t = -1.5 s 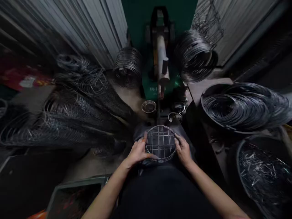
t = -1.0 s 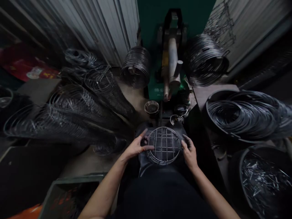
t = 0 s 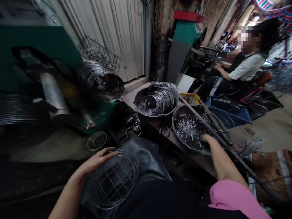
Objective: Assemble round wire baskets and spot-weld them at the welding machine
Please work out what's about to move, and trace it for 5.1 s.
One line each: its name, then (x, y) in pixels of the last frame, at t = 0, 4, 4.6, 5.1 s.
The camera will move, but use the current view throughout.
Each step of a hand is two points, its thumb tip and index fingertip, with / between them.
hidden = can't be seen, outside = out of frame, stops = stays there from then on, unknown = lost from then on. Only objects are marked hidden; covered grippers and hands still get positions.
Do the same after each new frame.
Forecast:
round wire basket: (115, 179) (115, 184) (112, 184) (103, 173)
handful of short metal pieces: hidden (154, 132) (141, 139) (140, 135)
left hand: (117, 152)/(117, 149) (112, 169)/(112, 157) (105, 172)/(104, 159) (100, 175)/(90, 158)
right hand: (199, 138)/(199, 139) (151, 128)/(151, 126) (140, 137)/(140, 135) (138, 132)/(139, 130)

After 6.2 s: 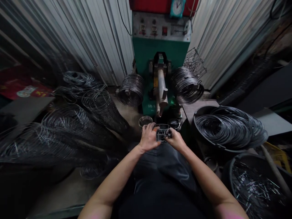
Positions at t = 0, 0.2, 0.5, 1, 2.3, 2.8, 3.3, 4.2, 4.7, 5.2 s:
round wire basket: (160, 134) (161, 135) (161, 138) (160, 132) (158, 127) (156, 126) (157, 121) (156, 120) (157, 132) (160, 139)
handful of short metal pieces: (168, 134) (169, 139) (168, 142) (166, 136) (165, 126) (165, 123) (177, 141) (179, 155) (170, 137) (169, 141)
left hand: (160, 141)/(160, 128) (160, 143)/(160, 129) (159, 143)/(159, 129) (158, 137)/(156, 123) (159, 128)/(158, 117) (159, 124)/(157, 114) (158, 118)/(156, 110) (152, 124)/(145, 111) (154, 140)/(150, 122) (158, 144)/(157, 132)
right hand: (166, 138)/(166, 136) (165, 140)/(162, 139) (164, 145)/(161, 141) (162, 136)/(160, 136) (161, 126)/(160, 127) (163, 123)/(161, 120) (175, 141)/(175, 138) (176, 153)/(174, 152) (168, 143)/(166, 139) (164, 142)/(161, 141)

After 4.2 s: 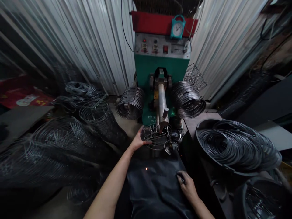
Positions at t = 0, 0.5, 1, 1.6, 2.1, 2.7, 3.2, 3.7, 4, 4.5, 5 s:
round wire basket: (156, 136) (157, 152) (160, 160) (158, 150) (159, 143) (157, 141) (156, 136) (154, 135) (154, 139) (156, 153) (159, 151)
handful of short metal pieces: (182, 178) (171, 158) (170, 164) (166, 156) (166, 145) (167, 139) (174, 154) (181, 159) (174, 175) (166, 156) (165, 158)
left hand: (151, 140)/(144, 124) (153, 161)/(149, 139) (157, 166)/(157, 151) (156, 157)/(157, 143) (157, 148)/(156, 135) (157, 141)/(155, 129) (156, 136)/(153, 125) (152, 140)/(141, 124) (149, 140)/(141, 129) (155, 163)/(154, 143) (155, 158)/(155, 142)
right hand: (178, 175)/(176, 173) (169, 166)/(166, 160) (165, 165)/(161, 163) (164, 157)/(159, 154) (167, 147)/(159, 144) (163, 139)/(162, 133) (171, 151)/(171, 149) (179, 153)/(179, 153) (172, 172)/(169, 170) (164, 157)/(162, 152) (162, 159)/(157, 155)

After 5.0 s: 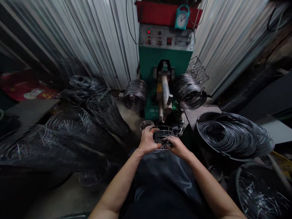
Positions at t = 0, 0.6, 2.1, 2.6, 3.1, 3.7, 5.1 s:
round wire basket: (162, 137) (162, 132) hidden (158, 135) (162, 139) (164, 141) (159, 129)
handful of short metal pieces: (168, 144) (167, 134) (179, 144) (176, 148) (172, 142) (171, 147) (168, 128)
left hand: (159, 144)/(159, 130) (160, 133)/(159, 122) unknown
right hand: (165, 144)/(161, 141) (167, 135)/(161, 133) (178, 140)/(177, 139) (174, 149)/(170, 146) (168, 141)/(169, 142) (167, 148)/(164, 144) (166, 128)/(165, 125)

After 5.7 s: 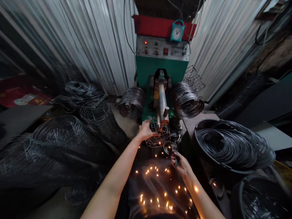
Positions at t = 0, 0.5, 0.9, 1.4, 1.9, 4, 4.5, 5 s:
round wire basket: (156, 134) (157, 142) (157, 150) (159, 150) (157, 144) (153, 138) (155, 142) (159, 154)
handful of short metal pieces: (176, 159) (178, 167) (168, 152) (165, 155) (164, 147) hidden (173, 162) (167, 156)
right hand: (173, 153)/(174, 154) (173, 163)/(173, 161) (166, 157)/(162, 152) (162, 157)/(158, 153) (160, 147)/(157, 147) unknown

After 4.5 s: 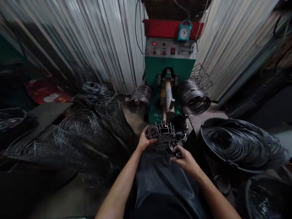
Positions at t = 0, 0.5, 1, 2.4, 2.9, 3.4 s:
round wire basket: (161, 136) (165, 147) (166, 145) (164, 131) (164, 130) (165, 129)
handful of short metal pieces: (177, 153) (172, 149) (171, 151) (182, 150) (186, 156) (181, 121)
left hand: (157, 139)/(149, 127) (163, 155)/(164, 136) (163, 152)/(163, 133) (164, 129)/(160, 116) unknown
right hand: (173, 159)/(173, 155) (170, 151)/(169, 148) (168, 152)/(164, 149) (179, 148)/(179, 146) (186, 150)/(186, 149) (176, 121)/(175, 121)

